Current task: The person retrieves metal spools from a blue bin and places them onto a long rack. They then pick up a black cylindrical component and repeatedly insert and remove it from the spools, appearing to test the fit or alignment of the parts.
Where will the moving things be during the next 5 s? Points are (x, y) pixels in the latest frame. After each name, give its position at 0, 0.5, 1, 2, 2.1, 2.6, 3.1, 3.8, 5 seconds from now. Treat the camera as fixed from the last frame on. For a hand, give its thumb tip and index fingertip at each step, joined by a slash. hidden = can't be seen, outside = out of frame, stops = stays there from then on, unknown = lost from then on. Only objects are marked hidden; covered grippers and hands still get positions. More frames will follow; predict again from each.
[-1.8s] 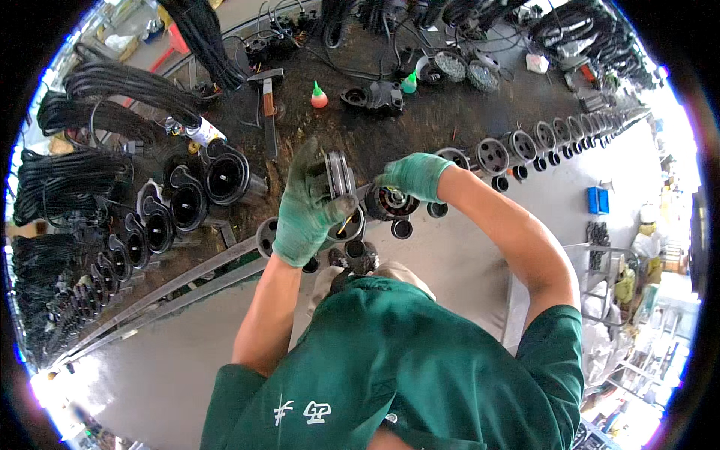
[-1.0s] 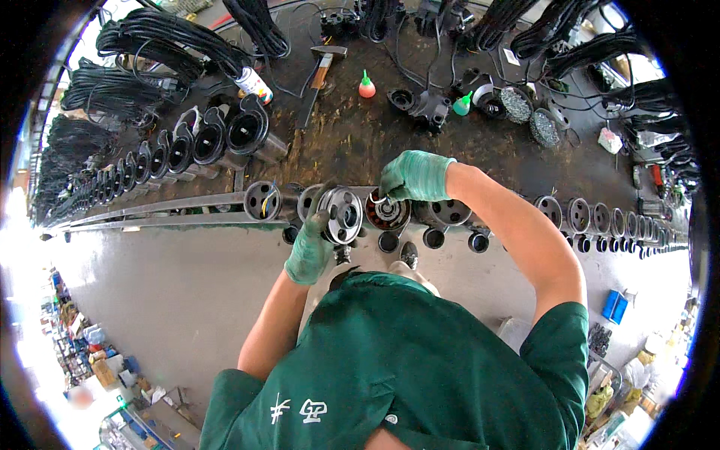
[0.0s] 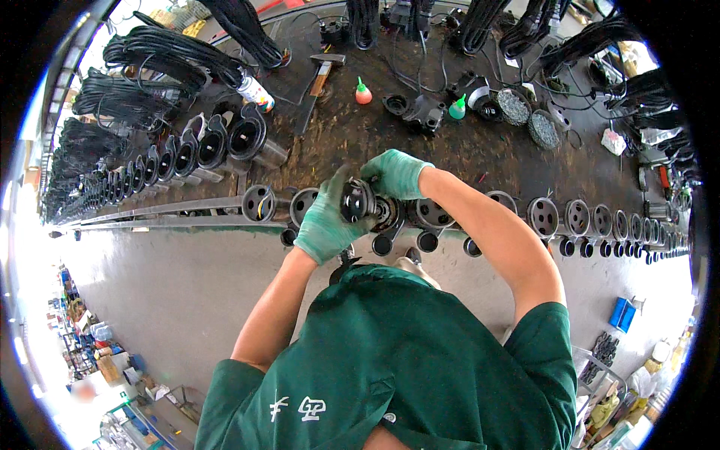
round metal end cap with holes: (357, 200) (364, 200) (362, 200) (388, 210) (388, 212) (383, 213) stops
round metal end cap with holes: (434, 210) (434, 210) (434, 210) (434, 210) (434, 210) (434, 210) (415, 176) (415, 161) (446, 195)
left hand: (372, 224)/(346, 166) (379, 223)/(351, 166) (379, 223)/(353, 164) (394, 234)/(386, 185) (391, 235)/(386, 187) (409, 233)/(410, 164) (423, 196)/(412, 139) (407, 147)/(418, 130) (444, 201)/(458, 171)
right hand: (381, 190)/(363, 181) (384, 183)/(367, 181) (382, 188)/(365, 181) (443, 187)/(428, 160) (457, 189)/(445, 163) (499, 227)/(495, 205) (459, 254)/(458, 234) (419, 210)/(424, 197) (408, 217)/(417, 199)

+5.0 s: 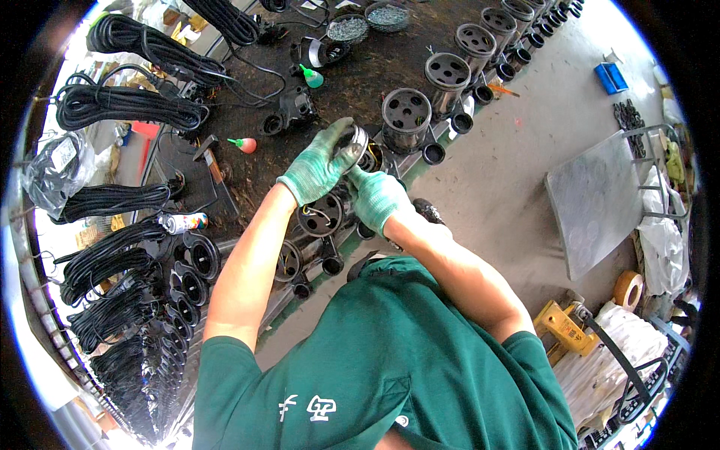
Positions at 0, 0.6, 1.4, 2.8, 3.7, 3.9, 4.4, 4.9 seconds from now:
round metal end cap with holes: (353, 146) (356, 161) (347, 160) (336, 160) (356, 150) (366, 146) (374, 108) (374, 108)
round metal end cap with holes: (406, 111) (406, 111) (406, 111) (406, 111) (406, 111) (406, 111) (415, 112) (360, 97)
left hand: (359, 152)/(348, 120) (366, 188)/(354, 120) (368, 188)/(345, 123) (376, 182)/(353, 119) (374, 184)/(371, 139) (369, 185)/(365, 144) (424, 147)/(402, 87) (375, 109)/(331, 78)
right hand: (356, 191)/(350, 171) (377, 182)/(376, 174) (377, 160)/(367, 144) (389, 172)/(385, 161) (428, 165)/(419, 157) (439, 155)/(428, 149) (454, 137)/(442, 129) (434, 138)/(425, 126)

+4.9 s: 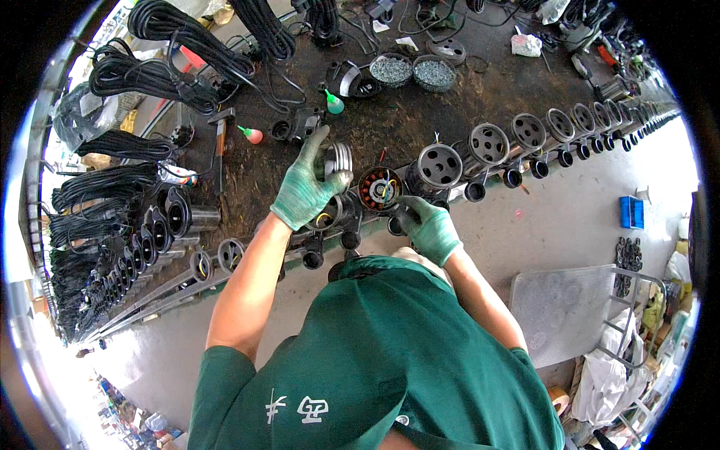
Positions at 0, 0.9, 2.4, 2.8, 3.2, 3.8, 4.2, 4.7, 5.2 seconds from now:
round metal end cap with holes: (339, 164) (353, 183) (381, 187) (385, 196) (378, 193) (376, 191) (374, 192) (375, 191) (388, 192)
left hand: (351, 177)/(330, 129) (354, 181)/(353, 146) (375, 215)/(381, 151) (378, 220)/(397, 165) (384, 220)/(390, 160) (378, 220)/(384, 156) (374, 221)/(378, 158) (371, 220)/(375, 158) (379, 215)/(401, 158)
right hand: (398, 217)/(398, 201) (382, 214)/(383, 202) (386, 216)/(384, 202) (389, 216)/(387, 205) (401, 190)/(393, 173) (400, 192)/(402, 185) (399, 190)/(406, 182) (399, 192)/(402, 187) (408, 203)/(408, 188)

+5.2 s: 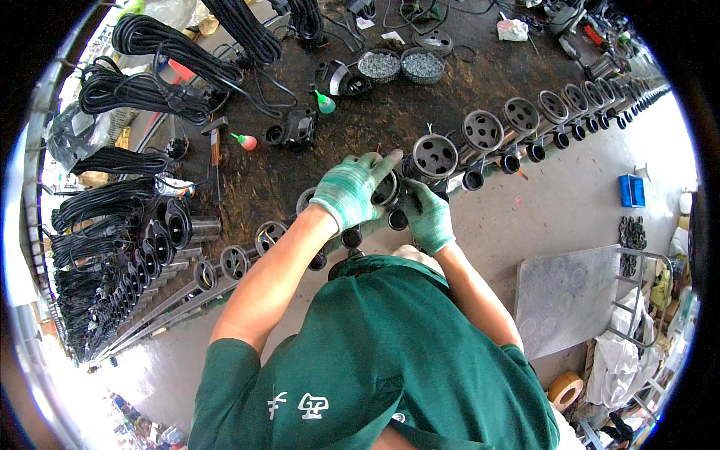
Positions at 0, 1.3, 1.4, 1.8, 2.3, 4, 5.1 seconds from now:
round metal end cap with holes: (434, 155) (434, 158) (435, 157) (373, 131) (379, 129) (399, 142) (423, 147)
left hand: (378, 211)/(396, 152) (440, 182)/(418, 140) (439, 177)/(418, 147) (378, 137)/(354, 115) (382, 135)/(366, 112) (404, 161)/(387, 113) (434, 167)/(400, 135)
right hand: (406, 197)/(405, 182) (460, 195)/(455, 186) (463, 196)/(457, 186) (447, 172)/(445, 158) (422, 145)/(421, 140) (414, 159)/(406, 158) (431, 146)/(429, 141)

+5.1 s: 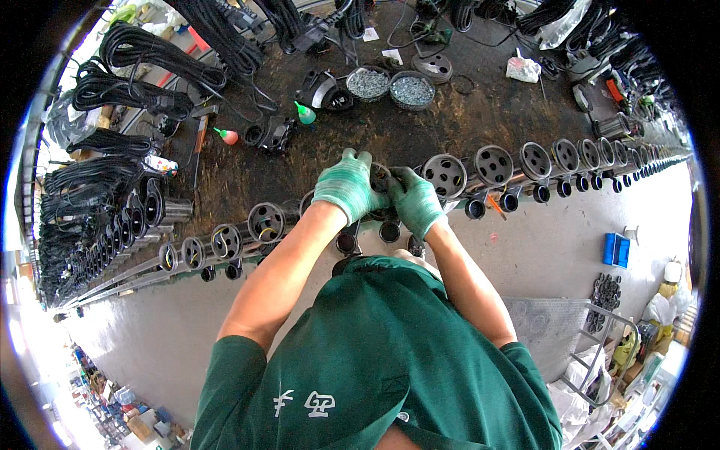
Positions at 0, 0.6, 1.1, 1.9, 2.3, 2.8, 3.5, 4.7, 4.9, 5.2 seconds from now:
round metal end cap with holes: (379, 181) (378, 192) (383, 195) (385, 200) (386, 200) (377, 195) (375, 195) (404, 196) stops
round metal end cap with holes: (443, 175) (443, 175) (443, 175) (443, 175) (443, 175) (443, 175) (443, 175) (424, 143) (411, 144) (420, 147)
left hand: (386, 203)/(362, 163) (373, 196)/(366, 166) (369, 184)/(383, 159) (387, 176)/(388, 172) (387, 180)/(385, 173) (370, 181)/(372, 171) (364, 203)/(367, 191) (434, 169)/(416, 109) (419, 164)/(385, 110) (423, 162)/(388, 116)
right hand: (390, 180)/(392, 173) (402, 187)/(399, 175) (402, 183)/(395, 168) (370, 216)/(400, 168) (368, 215)/(398, 168) (380, 222)/(393, 164) (380, 218)/(389, 164) (461, 221)/(465, 205) (452, 201)/(456, 179) (429, 183)/(441, 176)

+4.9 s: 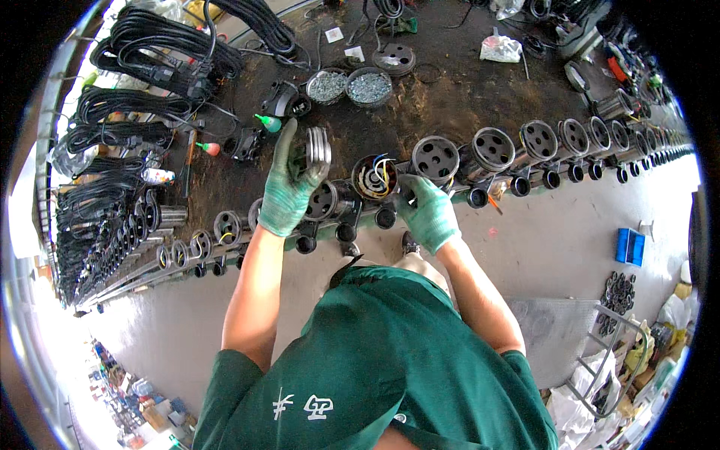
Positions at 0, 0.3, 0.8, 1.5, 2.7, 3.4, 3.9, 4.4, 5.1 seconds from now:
round metal end cap with holes: (317, 152) (330, 153) (342, 153) (361, 167) (382, 186) (385, 181) (388, 176) stops
round metal end cap with holes: (434, 159) (434, 159) (434, 159) (434, 159) (434, 159) (441, 162) (406, 109) (410, 134) (397, 138)
left hand: (330, 171)/(298, 122) (331, 169)/(307, 126) (332, 132)/(346, 123) (361, 157)/(374, 139) (359, 195)/(402, 181) (419, 197)/(448, 140) (414, 131)/(393, 76) (415, 149)/(393, 101) (391, 132)/(383, 107)
right hand: (397, 201)/(401, 178) (374, 183)/(390, 175) (381, 190)/(382, 178) (380, 188)/(382, 173) (415, 227)/(422, 210) (456, 216)/(460, 200) (460, 195)/(460, 174) (439, 176)/(436, 168) (428, 163)/(429, 152)

